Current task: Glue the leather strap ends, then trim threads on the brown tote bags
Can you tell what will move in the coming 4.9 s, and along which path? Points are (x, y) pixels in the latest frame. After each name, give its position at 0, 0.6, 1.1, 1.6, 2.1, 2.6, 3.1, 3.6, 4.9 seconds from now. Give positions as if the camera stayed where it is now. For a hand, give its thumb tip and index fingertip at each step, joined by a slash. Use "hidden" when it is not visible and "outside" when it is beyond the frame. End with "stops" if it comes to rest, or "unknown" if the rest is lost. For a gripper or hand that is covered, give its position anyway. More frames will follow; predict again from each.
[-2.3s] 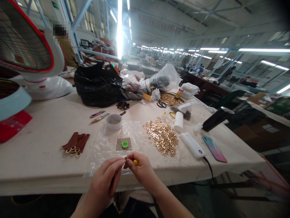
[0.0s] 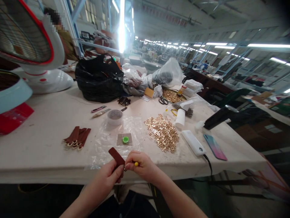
yellow-handled awl: (136, 164) (137, 161) (136, 159) (141, 152) (139, 135) (138, 134) (145, 143) (145, 146) (133, 157)
brown leather strap: (117, 157) (129, 153) (131, 150) (128, 148) (109, 141) (111, 142) (118, 143) (120, 143) (127, 151)
left hand: (125, 165)/(123, 172) (126, 162)/(127, 161) (127, 161)/(127, 165) (123, 157)/(122, 163) (106, 150)/(104, 157) (107, 151)/(105, 159) (116, 154)/(115, 160) (116, 155)/(115, 161) (120, 160)/(116, 164)
right hand: (124, 166)/(126, 171) (127, 159)/(129, 159) (127, 156)/(126, 159) (134, 146)/(132, 154) (133, 129)/(132, 135) (132, 130)/(131, 135) (153, 131)/(142, 141) (153, 135)/(142, 143) (120, 160)/(119, 161)

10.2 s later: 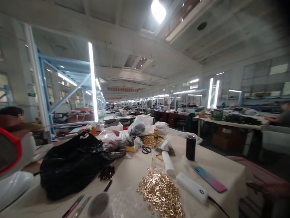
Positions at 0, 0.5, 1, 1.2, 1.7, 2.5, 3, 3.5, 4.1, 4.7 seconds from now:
yellow-handled awl: hidden hidden outside outside outside (153, 209) outside outside outside outside

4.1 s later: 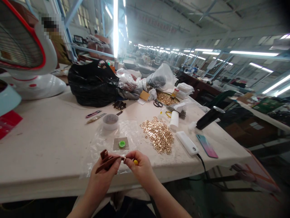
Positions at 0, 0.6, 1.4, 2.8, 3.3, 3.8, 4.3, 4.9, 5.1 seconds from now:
yellow-handled awl: (135, 162) (132, 167) (130, 167) (130, 169) (131, 164) (131, 164) (143, 150) (133, 138) (136, 139)
brown leather strap: (108, 164) (108, 164) (112, 163) (115, 157) (124, 155) (128, 153) (122, 149) (111, 144) (112, 145)
bunch of brown leather straps: (105, 159) (108, 156) (107, 160) (109, 163) (113, 167) (112, 165) (106, 158) (97, 154) (97, 154)
left hand: (121, 158)/(119, 159) (122, 158)/(121, 160) (122, 160)/(118, 166) (121, 164)/(118, 169) (122, 169)/(121, 161) (123, 164)/(119, 161) (119, 158)/(115, 161) (110, 151)/(106, 156) (111, 152)/(106, 155)
right hand: (125, 160)/(126, 161) (127, 163)/(126, 166) (123, 164)/(125, 172) (120, 166)/(121, 170) (121, 164)/(122, 162) (121, 161)/(121, 161) (145, 139)/(138, 148) (129, 133)/(127, 140) (131, 133)/(128, 139)

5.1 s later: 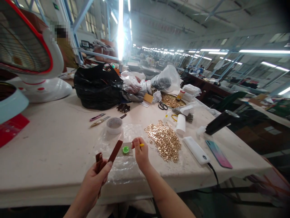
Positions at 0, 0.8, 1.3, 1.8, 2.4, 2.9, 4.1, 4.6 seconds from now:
yellow-handled awl: (141, 145) (150, 156) (153, 163) (139, 170) (136, 175) (135, 176) (122, 193) (133, 182)
brown leather strap: (115, 152) (122, 152) (125, 158) (129, 161) (132, 162) (129, 163) (83, 155) (83, 155)
brown leather strap: hidden hidden hidden hidden hidden hidden (103, 178) (113, 165)
bunch of brown leather straps: (100, 163) (106, 166) (107, 170) (111, 174) (113, 175) (110, 175) (91, 171) (106, 173)
left hand: (114, 161)/(109, 163) (120, 165)/(117, 167) (121, 171)/(117, 171) (127, 176)/(122, 180) (127, 177)/(122, 177) (123, 180)/(120, 177) (102, 166)/(104, 161) (119, 169)/(117, 171)
right hand: (135, 139)/(133, 145) (155, 143)/(146, 155) (156, 151)/(149, 153) (128, 167)/(127, 175) (124, 177)/(123, 177) (121, 179)/(121, 179) (109, 194)/(112, 203) (122, 180)/(126, 193)

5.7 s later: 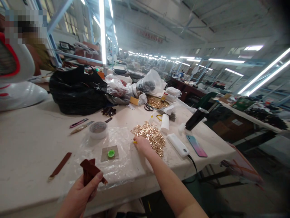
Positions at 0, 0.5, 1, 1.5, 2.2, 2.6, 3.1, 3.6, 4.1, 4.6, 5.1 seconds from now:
yellow-handled awl: (135, 142) (136, 147) (124, 170) (122, 178) (119, 179) (118, 182) (119, 182) (121, 180) (122, 179) (124, 176) (122, 174)
brown leather strap: (93, 171) (87, 176) (90, 169) (93, 175) (92, 168) (97, 171) (95, 170) (101, 173) (108, 177) (118, 168) (118, 162)
bunch of brown leather straps: (89, 173) (85, 172) (91, 166) (92, 169) (91, 174) (93, 177) (93, 175) (97, 180) (102, 187) (103, 188) (103, 184)
left hand: (103, 171)/(98, 177) (102, 174)/(97, 174) (105, 170)/(102, 177) (106, 171)/(104, 170) (104, 171)/(99, 177) (105, 172)/(102, 171) (105, 173)/(103, 179) (108, 177)/(106, 181) (112, 188)/(115, 175) (113, 186)/(114, 184) (112, 182)/(112, 183)
right hand: (137, 142)/(134, 141) (131, 149)/(132, 149) (110, 177)/(116, 173) (111, 178)/(113, 180) (108, 177)/(110, 187) (108, 178)/(110, 188) (107, 181)/(110, 187) (107, 183)/(111, 185) (109, 185)/(115, 180) (109, 182)/(111, 178) (110, 174)/(110, 175)

